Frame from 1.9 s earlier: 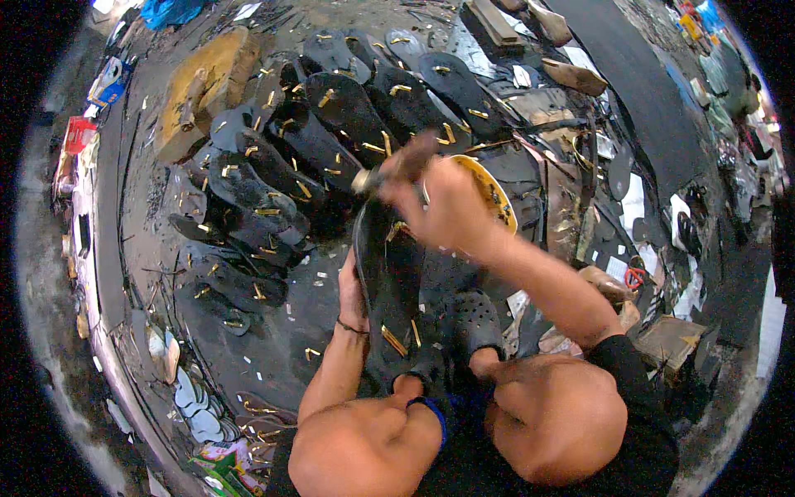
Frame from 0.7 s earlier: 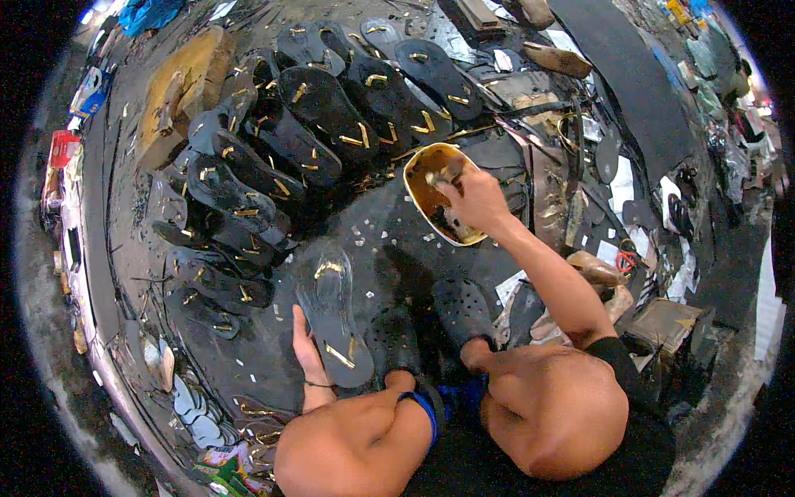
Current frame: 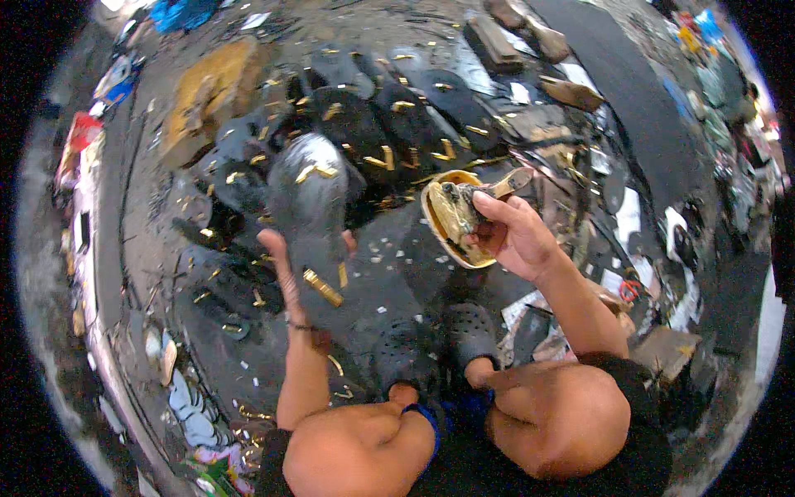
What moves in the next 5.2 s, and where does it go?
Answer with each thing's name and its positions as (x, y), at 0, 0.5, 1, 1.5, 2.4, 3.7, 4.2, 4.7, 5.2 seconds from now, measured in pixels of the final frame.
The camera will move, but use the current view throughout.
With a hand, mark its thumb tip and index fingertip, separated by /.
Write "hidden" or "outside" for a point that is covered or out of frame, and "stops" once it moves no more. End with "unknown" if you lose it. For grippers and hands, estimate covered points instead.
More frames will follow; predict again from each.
wooden-handled glue brush: (484, 195) (388, 217) (399, 218) (364, 236) (425, 296) (495, 202) (517, 253) (381, 247) (367, 293)
dark flip-flop with gold straps: (313, 230) (359, 218) (321, 226) (372, 248) (308, 285) (253, 202) stops
dark flip-flop with gold straps: hidden hidden hidden hidden hidden (331, 373) (359, 336) (370, 282) (359, 291)
left hand: (257, 236)/(317, 216) (306, 208)/(376, 195) (269, 217)/(318, 200) (324, 214)/(382, 212) (273, 294)/(293, 273) (332, 375)/(313, 373) (389, 344)/(366, 316) (325, 241)/(362, 230) (309, 261)/(340, 241)
right hand: (479, 195)/(460, 195) (369, 241)/(366, 222) (381, 259)/(381, 239) (375, 279)/(350, 264) (411, 321)/(403, 307) (480, 215)/(486, 204) (513, 271)/(524, 264) (367, 260)/(360, 242) (376, 291)/(367, 278)

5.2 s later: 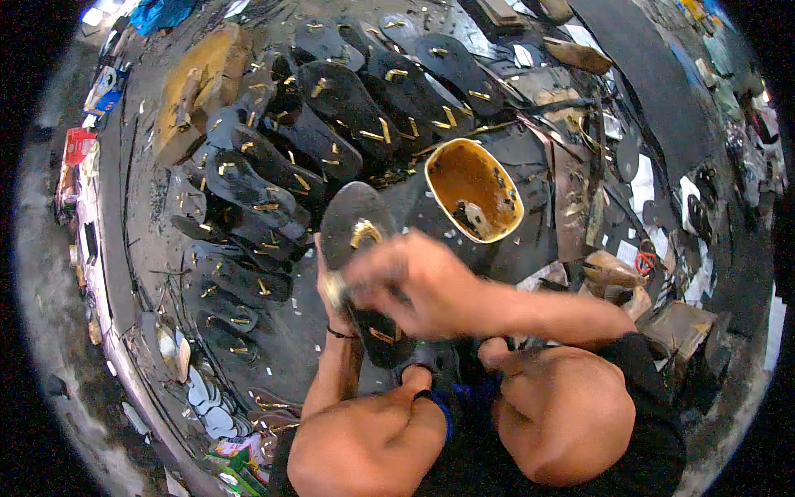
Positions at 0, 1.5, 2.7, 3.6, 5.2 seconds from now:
wooden-handled glue brush: (366, 281) (371, 289) (438, 264) (479, 219) (457, 226)
dark flip-flop with gold straps: (365, 273) (322, 234) (266, 264) (245, 267) (245, 267)
left hand: (310, 248)/(340, 223) (298, 246)/(334, 222) (253, 282)/(260, 263) (260, 391)/(242, 399) (344, 238)/(365, 221)
right hand: (375, 277)/(365, 265) (376, 296)/(347, 279) (424, 286)/(418, 273) (469, 242)/(470, 229) (432, 248)/(428, 226)

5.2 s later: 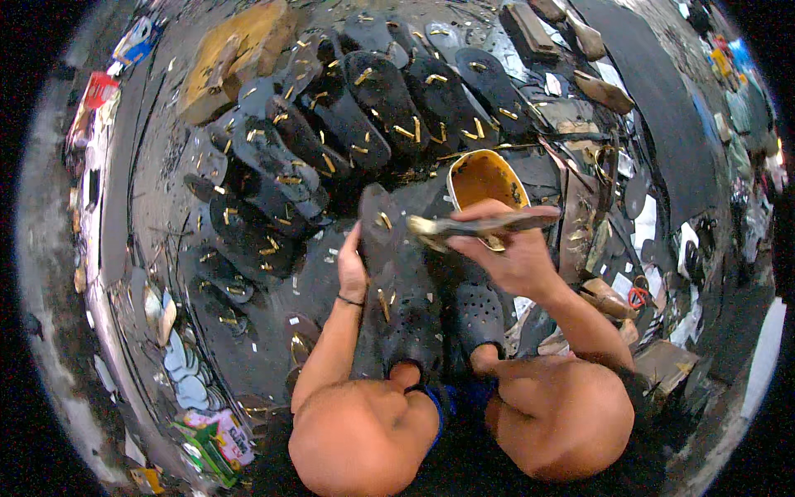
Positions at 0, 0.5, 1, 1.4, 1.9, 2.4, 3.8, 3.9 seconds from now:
wooden-handled glue brush: (482, 225) (432, 171) (440, 138) (479, 195) (536, 275) (391, 186) (445, 114) (459, 94)
dark flip-flop with gold straps: (383, 261) (378, 262) (376, 262) (333, 293) (338, 292) (366, 216) (373, 226) (390, 227)
left hand: (359, 224)/(382, 211) (336, 231)/(377, 215) (331, 234)/(377, 208) (307, 265)/(337, 246) (338, 294)/(366, 286) (342, 220)/(371, 213) (338, 226)/(372, 209) (345, 228)/(380, 212)
right hand: (456, 242)/(454, 221) (417, 194)/(414, 179) (429, 160)/(433, 146) (459, 208)/(461, 200) (528, 290)/(533, 278) (384, 223)/(377, 197) (422, 162)/(417, 148) (436, 132)/(432, 121)

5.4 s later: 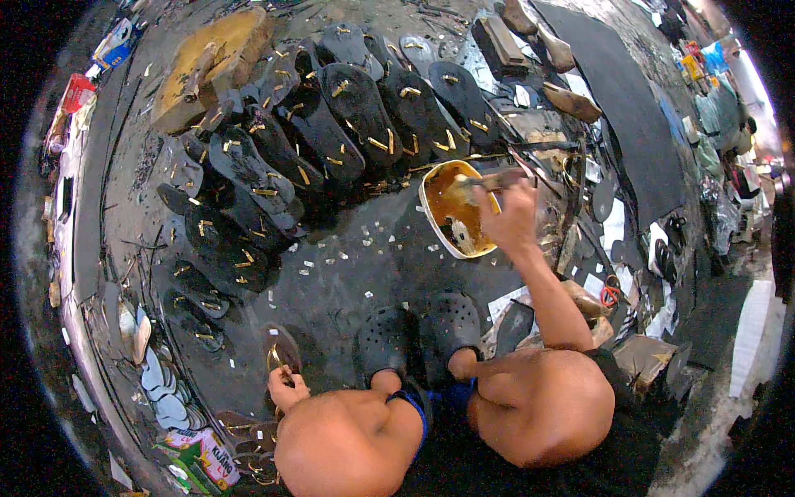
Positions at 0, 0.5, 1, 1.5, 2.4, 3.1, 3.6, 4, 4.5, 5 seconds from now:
wooden-handled glue brush: (491, 180) (509, 248) (372, 196) (404, 146) (499, 256) (418, 223) (372, 344) (395, 340) (511, 253) (518, 217)
dark flip-flop with gold straps: (282, 360) (355, 291) (365, 289) (349, 279) (318, 312) (330, 219) (347, 219) (319, 219) (457, 117) (452, 111)
left hand: (301, 381)/(291, 377) (383, 294)/(368, 263) (331, 237)/(358, 224) (312, 246)/(345, 224) (299, 296)/(326, 292) (303, 223)/(328, 211) (317, 224)/(348, 217) (288, 224)/(321, 212) (447, 120)/(454, 116) (348, 321)/(348, 317)
right hand: (472, 198)/(487, 195) (494, 264)/(492, 257) (385, 218)/(380, 207) (393, 181)/(391, 170) (495, 271)/(496, 260) (384, 275)/(373, 253) (374, 330)/(354, 321) (382, 315)/(362, 305) (493, 263)/(495, 252) (497, 226)/(498, 218)

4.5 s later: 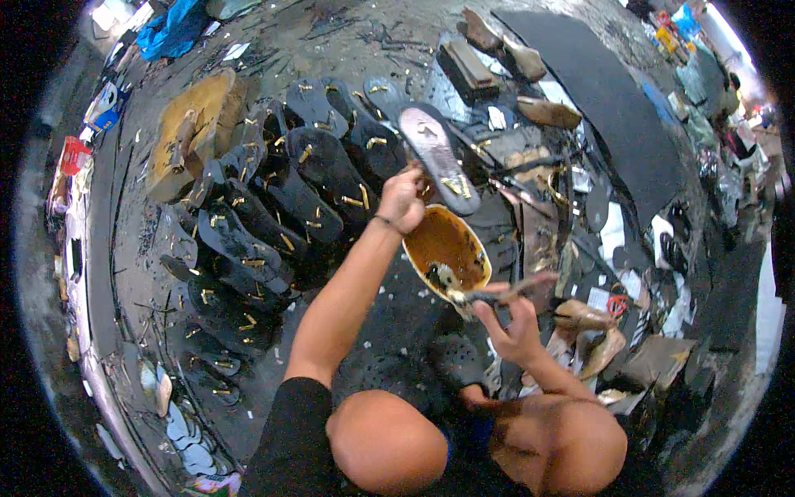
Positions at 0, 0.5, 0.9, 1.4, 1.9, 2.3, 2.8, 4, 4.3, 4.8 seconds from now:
wooden-handled glue brush: (503, 292) (514, 249) (513, 233) (507, 293) (400, 267) (385, 210) (385, 214) (442, 269) (350, 318) (340, 352)
dark flip-flop with gold straps: hidden (302, 444) (303, 451) (350, 330) (356, 329) (350, 329) (344, 329) (327, 311) (329, 285) (314, 267)
left hand: (432, 161)/(438, 155) (359, 365)/(359, 361) (318, 441)/(312, 441) (386, 332)/(364, 308) (342, 293)/(351, 277) (312, 304)/(341, 287) (305, 307)/(337, 284) (306, 308)/(328, 296) (301, 287)/(325, 274) (299, 282)/(321, 271)
right hand: (486, 304)/(487, 293) (493, 261)/(495, 252) (490, 248)/(501, 236) (504, 306)/(514, 296) (381, 287)/(378, 268) (368, 244)/(364, 228) (362, 245)/(363, 228) (418, 298)/(413, 280) (359, 328)/(337, 310) (356, 344)/(334, 334)

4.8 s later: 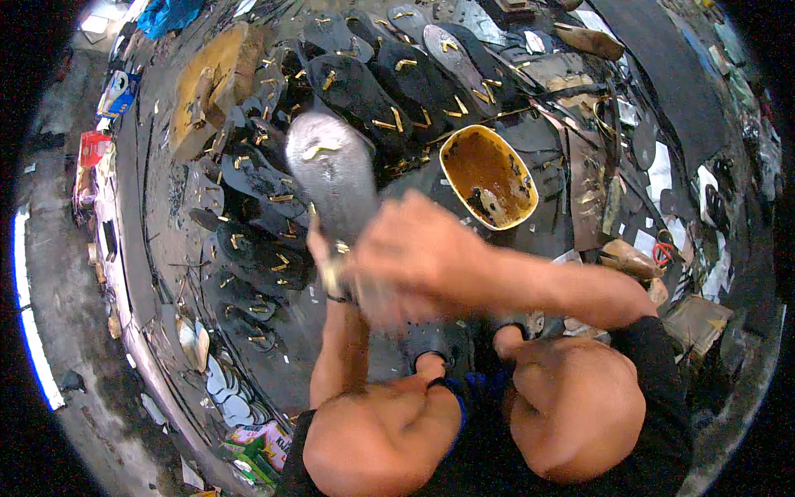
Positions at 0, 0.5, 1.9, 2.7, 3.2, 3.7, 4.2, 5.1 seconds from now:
wooden-handled glue brush: (366, 292) (392, 322) (513, 170) (567, 257) (415, 188) (417, 243) (416, 125) (529, 218)
dark flip-flop with gold straps: (338, 199) (361, 206) (246, 295) stops
dark flip-flop with gold straps: hidden hidden (338, 410) (398, 273) (389, 255) (371, 253) (372, 260) (355, 270)
left hand: (323, 217)/(346, 203) (335, 209)/(360, 194) (332, 395)/(304, 396) (394, 303)/(381, 291) (359, 224)/(380, 207) (324, 236)/(355, 213) (326, 244)/(360, 214) (336, 267)/(360, 251)
right hand: (385, 282)/(358, 270) (403, 302)/(371, 289) (502, 180)/(510, 174) (563, 259)/(566, 253) (403, 214)/(394, 195) (404, 255)/(390, 238) (397, 164)/(387, 143) (517, 245)/(515, 227)

